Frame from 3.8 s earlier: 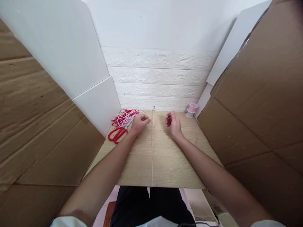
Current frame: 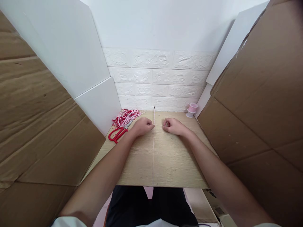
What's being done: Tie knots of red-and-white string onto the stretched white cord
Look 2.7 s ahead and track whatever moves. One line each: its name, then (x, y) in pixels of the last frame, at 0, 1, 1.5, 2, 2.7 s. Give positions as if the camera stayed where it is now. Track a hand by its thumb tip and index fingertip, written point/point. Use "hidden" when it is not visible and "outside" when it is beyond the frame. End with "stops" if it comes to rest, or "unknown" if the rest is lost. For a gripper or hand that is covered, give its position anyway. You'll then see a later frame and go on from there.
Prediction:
right hand: (165, 128)/(165, 127) (163, 135)/(162, 135) (160, 134)/(159, 135) stops

